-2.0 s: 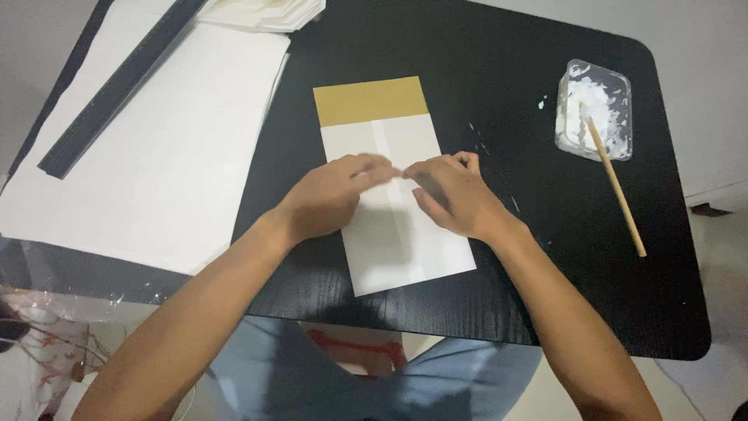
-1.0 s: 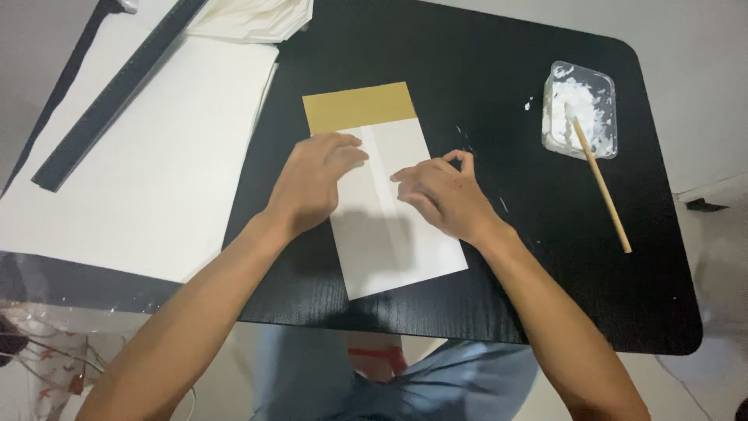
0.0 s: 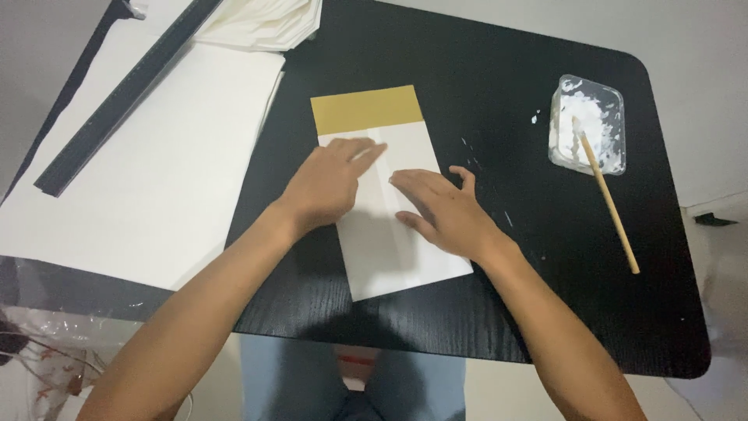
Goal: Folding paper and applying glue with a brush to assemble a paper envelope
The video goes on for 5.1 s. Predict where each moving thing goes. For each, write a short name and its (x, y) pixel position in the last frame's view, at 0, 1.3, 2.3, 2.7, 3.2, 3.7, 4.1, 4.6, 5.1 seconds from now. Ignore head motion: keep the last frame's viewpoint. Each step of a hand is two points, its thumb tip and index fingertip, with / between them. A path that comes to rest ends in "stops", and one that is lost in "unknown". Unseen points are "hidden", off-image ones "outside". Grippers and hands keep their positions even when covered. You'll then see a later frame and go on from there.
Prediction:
white paper envelope with mustard-yellow card insert: (389, 191) (378, 165) (387, 181) (394, 183) stops
left hand: (352, 167)/(379, 151) (336, 177)/(379, 166) (359, 192)/(383, 148) (362, 197)/(383, 135) (360, 190)/(386, 146) (383, 195)/(396, 178) (390, 159)/(382, 135) (394, 148)/(379, 126) (385, 126)/(378, 132)
right hand: (400, 213)/(393, 182) (420, 247)/(405, 238) (405, 217)/(397, 208) (389, 148)/(382, 142) (381, 158)/(393, 109) (398, 185)/(403, 122) (405, 179)/(408, 121) (406, 177)/(406, 122) (405, 170)/(406, 121)

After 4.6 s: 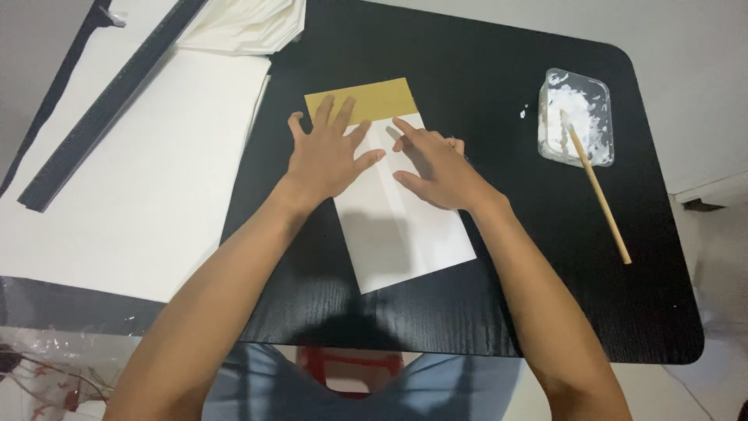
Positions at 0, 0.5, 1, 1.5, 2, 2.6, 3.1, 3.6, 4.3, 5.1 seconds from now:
left hand: (384, 149)/(368, 128) (374, 128)/(367, 134) (388, 161)/(362, 176) (388, 170)/(362, 178) (391, 165)/(366, 176) (390, 169)/(365, 177) (388, 164)/(369, 175) (383, 163)/(375, 170) (383, 168)/(379, 168) (394, 201)/(382, 170)
right hand: (397, 178)/(395, 123) (396, 171)/(394, 122) (390, 180)/(393, 130) (374, 221)/(388, 139) (399, 311)/(408, 194) (393, 333)/(402, 267) (428, 328)/(444, 268) (426, 309)/(446, 265) (398, 286)/(427, 271) (399, 281)/(429, 274)

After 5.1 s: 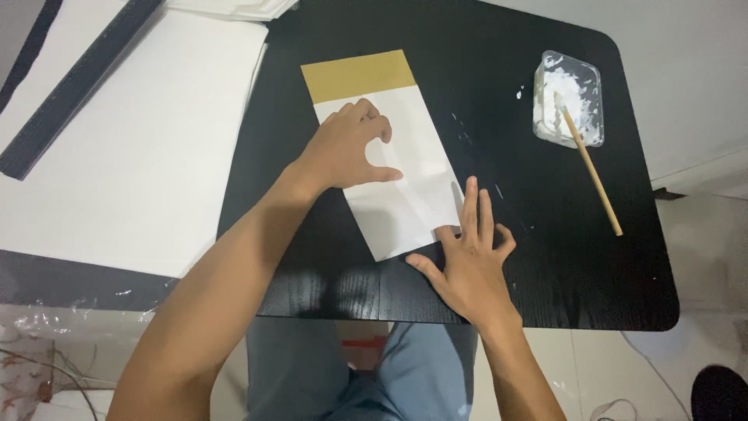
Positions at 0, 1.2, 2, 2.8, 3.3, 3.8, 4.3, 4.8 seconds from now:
left hand: (399, 175)/(386, 145) (392, 156)/(387, 146) (375, 206)/(371, 163) (366, 204)/(374, 179) (367, 190)/(372, 181) (380, 197)/(383, 185) (407, 211)/(418, 185) (409, 192)/(413, 187)
right hand: (406, 253)/(433, 247) (403, 224)/(421, 180) (448, 208)/(436, 189) (424, 191)/(423, 180) (424, 188)/(422, 176) (414, 200)/(411, 185) stops

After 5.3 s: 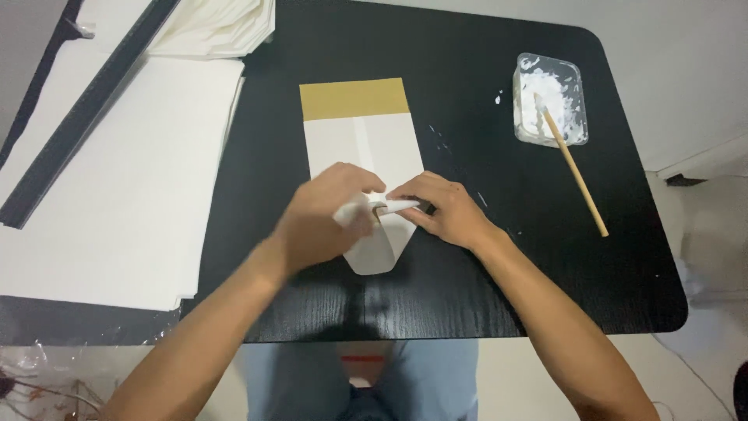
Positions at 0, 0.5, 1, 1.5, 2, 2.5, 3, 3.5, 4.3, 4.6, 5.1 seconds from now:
white paper envelope with mustard-yellow card insert: (365, 171) (365, 168) (369, 169) (369, 170) (364, 164) (364, 168) (360, 162) (359, 156) (362, 176) stops
left hand: (369, 202)/(374, 190) (360, 217)/(366, 206) (364, 199)/(362, 183) (357, 206)/(373, 186) (351, 194)/(355, 170) (349, 205)/(359, 181) (341, 193)/(348, 165) (338, 185)/(338, 180) (342, 193)/(336, 178) (412, 185)/(395, 184) (374, 161)/(373, 154)
right hand: (397, 210)/(391, 198) (394, 211)/(391, 200) (402, 202)/(412, 179) (402, 204)/(398, 181) (407, 192)/(419, 184) (402, 200)/(401, 183) (407, 187)/(411, 179) (404, 179)/(404, 172) (410, 203)/(414, 195) (413, 204)/(418, 194) (410, 207)/(420, 193)

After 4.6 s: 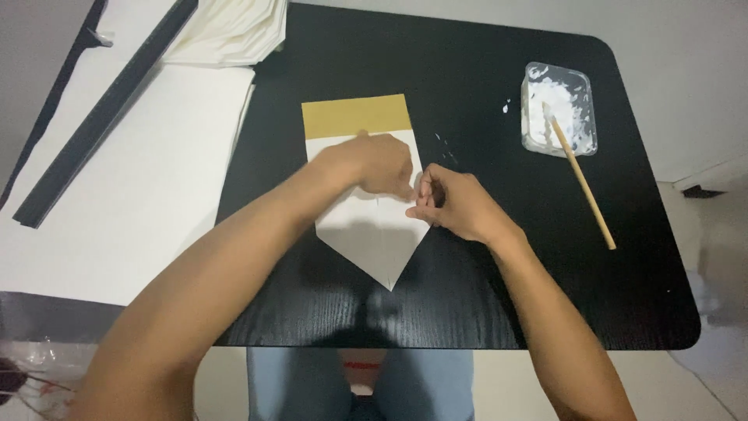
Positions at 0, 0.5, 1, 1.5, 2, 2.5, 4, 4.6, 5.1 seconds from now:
left hand: (415, 192)/(398, 191) (377, 168)/(377, 161) (337, 198)/(339, 200) (363, 169)/(368, 170) (361, 168)/(371, 167) (365, 164)/(372, 166) (347, 202)/(348, 186) (355, 184)/(357, 180) (355, 168)/(362, 182)
right hand: (415, 212)/(420, 202) (412, 215)/(422, 201) (411, 215)/(419, 200) (405, 214)/(402, 197) (384, 175)/(380, 172) (375, 168)/(371, 165) (395, 189)/(389, 177) (382, 189)/(381, 177) (381, 170)/(374, 170)

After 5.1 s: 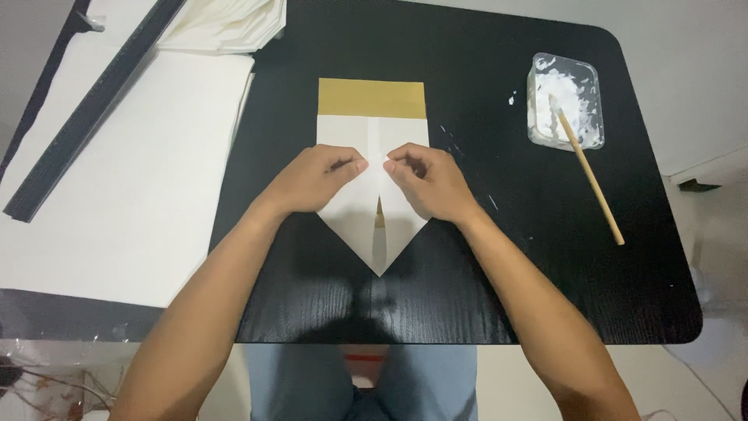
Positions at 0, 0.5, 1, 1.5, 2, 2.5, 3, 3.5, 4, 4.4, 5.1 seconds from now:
left hand: (363, 161)/(370, 176) (376, 158)/(382, 160) (368, 157)/(372, 154) (375, 159)/(367, 147) (422, 187)/(426, 174) (421, 185)/(426, 175) (420, 186)/(430, 173) (333, 215)/(330, 187) stops
right hand: (390, 164)/(382, 163) (387, 157)/(394, 151) (392, 166)/(394, 147) (398, 179)/(400, 159) (442, 197)/(441, 187) (440, 233)/(422, 228) (423, 258)/(406, 267) (424, 256)/(410, 261) (342, 257)/(332, 229) (365, 267)/(360, 245) (394, 287)/(403, 276)

